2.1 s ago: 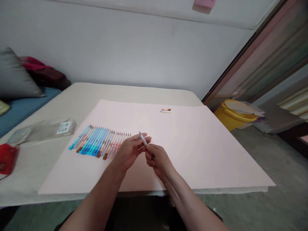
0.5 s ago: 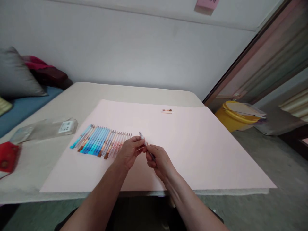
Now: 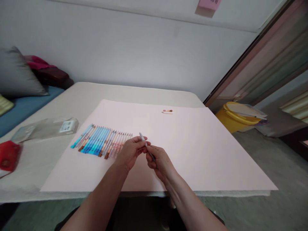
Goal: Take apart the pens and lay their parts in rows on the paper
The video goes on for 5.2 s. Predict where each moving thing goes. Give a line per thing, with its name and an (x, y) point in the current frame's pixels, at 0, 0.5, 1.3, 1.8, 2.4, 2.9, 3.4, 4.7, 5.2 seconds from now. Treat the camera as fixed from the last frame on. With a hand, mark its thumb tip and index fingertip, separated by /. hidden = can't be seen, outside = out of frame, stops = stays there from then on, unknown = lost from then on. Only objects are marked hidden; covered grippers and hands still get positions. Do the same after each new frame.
grey-white pen barrel: (144, 140) (145, 140) (141, 139) (138, 137) (129, 134) (141, 140) (135, 137) (146, 145) (147, 143)
thin pen refill: hidden hidden hidden (145, 145) (138, 140) (146, 147) (147, 148) (148, 143) (149, 140)
left hand: (147, 141)/(147, 140) (146, 141)/(147, 138) (144, 137)/(143, 139) (141, 137)/(141, 137) (131, 133)/(131, 133) (144, 141)/(144, 141) (137, 137)/(136, 137) (150, 147)/(149, 145) (150, 147)/(149, 145)
right hand: (147, 146)/(147, 152) (149, 146)/(147, 152) (148, 146)/(146, 152) (149, 148)/(144, 148) (153, 149)/(150, 147) (150, 154)/(151, 150) (154, 154)/(154, 150) (154, 148)/(156, 151) (155, 147)/(156, 148)

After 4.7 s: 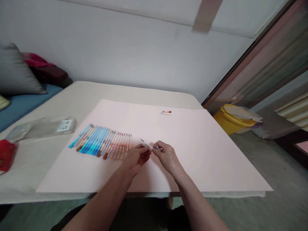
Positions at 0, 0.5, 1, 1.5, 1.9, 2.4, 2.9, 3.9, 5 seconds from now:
grey-white pen barrel: (145, 146) (146, 143) (161, 137) (161, 137) (161, 137) (159, 136) (164, 125) (165, 118) (166, 116)
thin pen refill: (147, 144) (148, 141) (161, 135) (162, 135) (162, 135) (157, 133) (163, 125) (165, 116) (166, 115)
left hand: (149, 148)/(148, 146) (149, 147)/(148, 146) (148, 146)/(146, 145) (148, 145)/(147, 144) (146, 142)/(145, 142) stops
right hand: (153, 148)/(155, 152) (154, 148)/(155, 148) (164, 139)/(166, 141) (170, 133)/(169, 135) (164, 133)/(164, 136) (160, 135)/(161, 137) (165, 125)/(166, 126) (168, 119)/(168, 119) (168, 122)/(168, 123)

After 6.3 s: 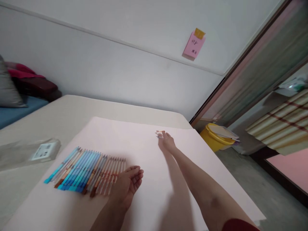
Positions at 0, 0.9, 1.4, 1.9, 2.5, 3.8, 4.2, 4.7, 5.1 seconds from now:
pink-white pen barrel: (124, 166) (124, 166) (124, 166) (124, 166) (124, 166) (145, 162) (139, 163) (135, 164) (134, 163)
left hand: (140, 169)/(138, 167) (141, 169)/(139, 167) (143, 169)/(141, 168) (149, 180)/(148, 179) (146, 196)/(147, 197) (149, 180)/(148, 187) (140, 166)/(142, 163) (141, 167)/(141, 165) (142, 166)/(139, 171)
right hand: (165, 139)/(162, 132) (170, 141)/(167, 140) (160, 155)/(156, 150) (157, 167)/(151, 165) (156, 169)/(151, 168) (148, 171)/(146, 177) (146, 173)/(144, 180) (143, 175)/(142, 183) (141, 176)/(140, 186)

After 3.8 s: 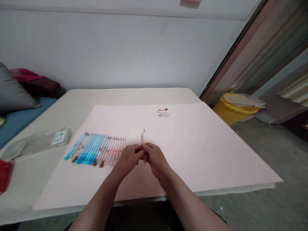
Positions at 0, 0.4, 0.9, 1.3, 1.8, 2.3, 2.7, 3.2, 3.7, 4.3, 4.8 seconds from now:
pink-white pen barrel: (144, 138) (137, 140) (134, 141) stops
left hand: (145, 151)/(145, 157) (133, 140)/(136, 137) (134, 140)/(136, 139) (135, 139)/(133, 144) (135, 141)/(134, 139) (135, 142)/(134, 138) (134, 142)/(134, 136) (134, 141)/(133, 137) (134, 140)/(132, 138) (136, 143)/(135, 138) (135, 144)/(134, 138)
right hand: (142, 144)/(142, 149) (140, 145)/(138, 151) (136, 147)/(137, 154) (135, 148)/(135, 157) (137, 149)/(137, 155) stops

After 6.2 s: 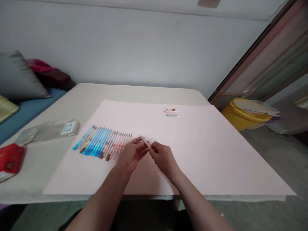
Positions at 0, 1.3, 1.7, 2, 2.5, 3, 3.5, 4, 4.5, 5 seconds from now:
pink-white pen barrel: (144, 140) (136, 139) (137, 139) (149, 146) (148, 147) (141, 147) (153, 153) (150, 151) (148, 150) (147, 149)
left hand: (145, 142)/(144, 139) (139, 141)/(137, 139) (141, 142)/(140, 140) (154, 151)/(153, 147) (152, 147)/(151, 148) (144, 145)/(143, 146) (156, 151)/(154, 152) (156, 148)/(154, 149) (156, 149)/(153, 151) (156, 151)/(153, 152)
right hand: (150, 148)/(151, 153) (156, 152)/(157, 158) (158, 150)/(160, 155) (157, 148)/(158, 153) (156, 150)/(155, 154) (161, 152)/(156, 147) (156, 145)/(153, 145) (154, 146)/(148, 145) (157, 153)/(149, 150) (155, 153)/(149, 152)

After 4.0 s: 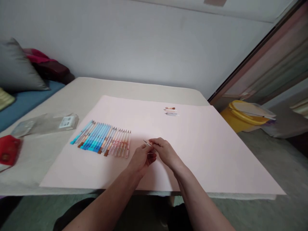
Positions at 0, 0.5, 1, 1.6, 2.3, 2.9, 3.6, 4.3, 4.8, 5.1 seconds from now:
pink-white pen barrel: (149, 148) (147, 146) (146, 146) (152, 140) (169, 117) stops
thin white pen refill: (147, 143) (146, 144) (145, 144) (151, 138) (168, 116) stops
left hand: (155, 145)/(153, 146) (155, 146)/(152, 148) (154, 148)/(151, 148) (153, 147)/(150, 143) (151, 143)/(150, 140) (154, 144)/(153, 142) (154, 143)/(153, 141) (156, 143)/(154, 141) (157, 164)/(159, 162) (155, 163)/(158, 161)
right hand: (153, 143)/(147, 142) (156, 150)/(147, 147) (154, 150)/(147, 148) (158, 143)/(153, 141) (172, 118)/(168, 117) (174, 118)/(170, 117) (178, 119)/(175, 119) (174, 131)/(171, 133) (167, 125)/(169, 122) (167, 125)/(169, 121)

